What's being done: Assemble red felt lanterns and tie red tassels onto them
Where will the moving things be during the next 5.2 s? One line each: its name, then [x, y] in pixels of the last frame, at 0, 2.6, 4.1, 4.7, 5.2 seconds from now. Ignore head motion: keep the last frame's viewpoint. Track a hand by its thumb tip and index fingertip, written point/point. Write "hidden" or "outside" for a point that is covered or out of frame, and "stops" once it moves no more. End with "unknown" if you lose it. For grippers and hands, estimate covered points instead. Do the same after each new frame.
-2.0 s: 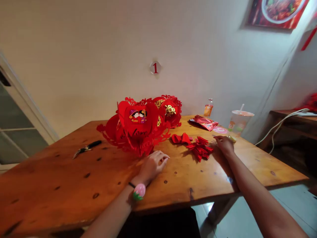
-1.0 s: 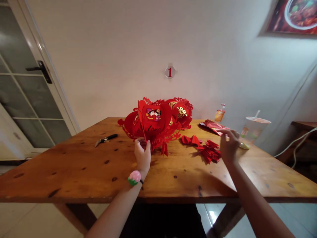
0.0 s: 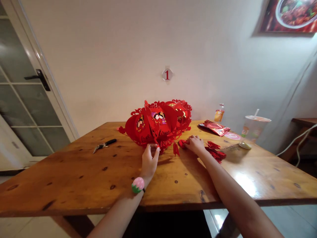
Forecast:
red felt tassel: [183, 143] [166, 161] [167, 163] stops
left hand: [158, 148]/[157, 147] [174, 161]/[168, 168] [173, 161]/[167, 168] [174, 162]/[170, 168] [174, 161]/[171, 169]
right hand: [185, 144]/[188, 145] [226, 149]/[226, 151] [227, 154]/[219, 154] [225, 146]/[225, 147] unknown

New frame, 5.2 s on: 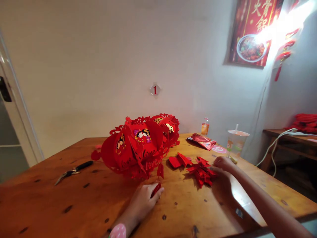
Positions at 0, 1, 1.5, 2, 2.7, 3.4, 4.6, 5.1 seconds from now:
red felt tassel: [156, 190] [155, 178] [153, 178] [150, 175] [147, 173] [153, 181] stops
left hand: [163, 187]/[159, 198] [161, 176]/[162, 174] [161, 177]/[161, 175] [158, 172]/[158, 175] [151, 168]/[154, 173] [155, 186]/[155, 184] stops

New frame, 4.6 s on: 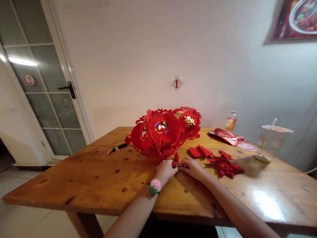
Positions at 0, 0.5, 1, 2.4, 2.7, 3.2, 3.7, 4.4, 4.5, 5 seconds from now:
red felt tassel: [174, 165] [175, 166] [176, 165] [174, 162] [174, 162] [175, 163] [171, 160] [173, 158] [173, 158] [177, 164]
left hand: [176, 168]/[175, 167] [176, 168]/[175, 166] [178, 169]/[176, 167] [176, 168]/[173, 164] [177, 166]/[174, 163] [179, 166]/[176, 164] [179, 160]/[179, 162] [182, 159]/[181, 162] [182, 159]/[181, 162] [188, 169]/[185, 170]
right hand: [180, 169]/[179, 169] [179, 170]/[179, 169] [180, 171]/[180, 170] [179, 166]/[178, 166] [179, 165]/[179, 165] [180, 167]/[179, 166] [181, 159]/[181, 163] [183, 161]/[184, 163] [183, 161]/[184, 162] [185, 160]/[188, 164]

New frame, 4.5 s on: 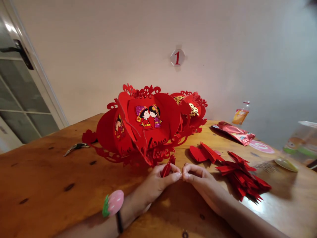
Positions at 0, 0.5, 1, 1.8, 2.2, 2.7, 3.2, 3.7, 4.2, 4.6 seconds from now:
red felt lantern with cartoon couple: [140, 128] [140, 128] [140, 128] [140, 128] [136, 128] [145, 125] [159, 130] [160, 129] [162, 131] [163, 131]
red felt tassel: [166, 171] [173, 182] [178, 192] [200, 184] [191, 190] [192, 190] [194, 201] [169, 193] [167, 195] [171, 193]
small metal ring: [182, 175] [183, 181] [185, 185] [197, 170] [191, 177] [192, 175] [192, 180] [171, 170] [171, 172] [174, 172]
left hand: [183, 175]/[179, 177] [193, 197]/[186, 195] [199, 208]/[194, 215] [154, 175]/[155, 172] [106, 138]/[105, 139] [140, 147]/[142, 140] [155, 162]/[162, 147] [161, 164]/[162, 160] [162, 168]/[163, 162] [162, 169]/[163, 162]
right hand: [184, 177]/[185, 178] [188, 179]/[193, 186] [188, 182]/[195, 188] [200, 168]/[201, 172] [195, 174]/[195, 178] [194, 175]/[195, 178] [193, 176]/[197, 181] [173, 171]/[176, 175] [174, 170]/[177, 175] [176, 172]/[180, 176]

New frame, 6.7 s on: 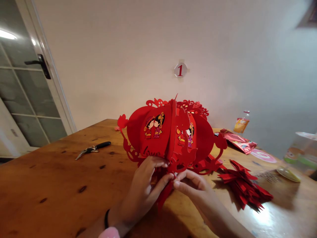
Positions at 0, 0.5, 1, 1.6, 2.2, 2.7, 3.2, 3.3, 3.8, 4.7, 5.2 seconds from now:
red felt tassel: [165, 194] [168, 185] [161, 184] [160, 185] [160, 183] [161, 183] [161, 184] [161, 184] [161, 183] [161, 183] [163, 181]
left hand: [167, 174]/[167, 168] [173, 185]/[173, 174] [169, 181]/[173, 178] [170, 178]/[172, 177] [170, 178]/[172, 177] [171, 178]/[173, 178] [171, 179]/[174, 178] [172, 178]/[174, 178] [171, 178]/[173, 178] [171, 179]/[174, 178] [170, 181]/[171, 178]
right hand: [175, 183]/[177, 185] [177, 180]/[179, 182] [177, 181]/[178, 184] [175, 183]/[175, 173] [175, 183]/[175, 178] [177, 182]/[175, 179] [177, 181]/[177, 182] stops

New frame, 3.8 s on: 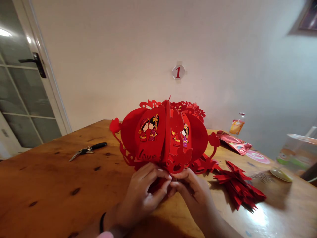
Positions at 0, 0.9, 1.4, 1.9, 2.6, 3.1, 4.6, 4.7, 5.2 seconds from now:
red felt lantern with cartoon couple: [165, 138] [165, 138] [164, 137] [158, 137] [158, 137] [157, 136] [156, 136] [157, 136] [155, 139]
red felt tassel: [157, 185] [157, 185] [158, 183] [159, 184] [160, 183] [160, 183] [157, 186] [155, 188] [165, 176]
left hand: [167, 180]/[169, 180] [167, 180]/[169, 180] [166, 182]/[166, 180] [164, 181]/[168, 176] [166, 178]/[170, 175] [166, 179]/[170, 176] [164, 183]/[166, 184] [159, 187]/[163, 186] [109, 149]/[120, 149]
right hand: [172, 182]/[172, 183] [172, 181]/[172, 183] [172, 182]/[172, 183] [169, 180]/[171, 181] [170, 181]/[173, 182] [172, 180]/[174, 181] [173, 179]/[170, 175] [173, 177]/[171, 173] [180, 166]/[179, 164]

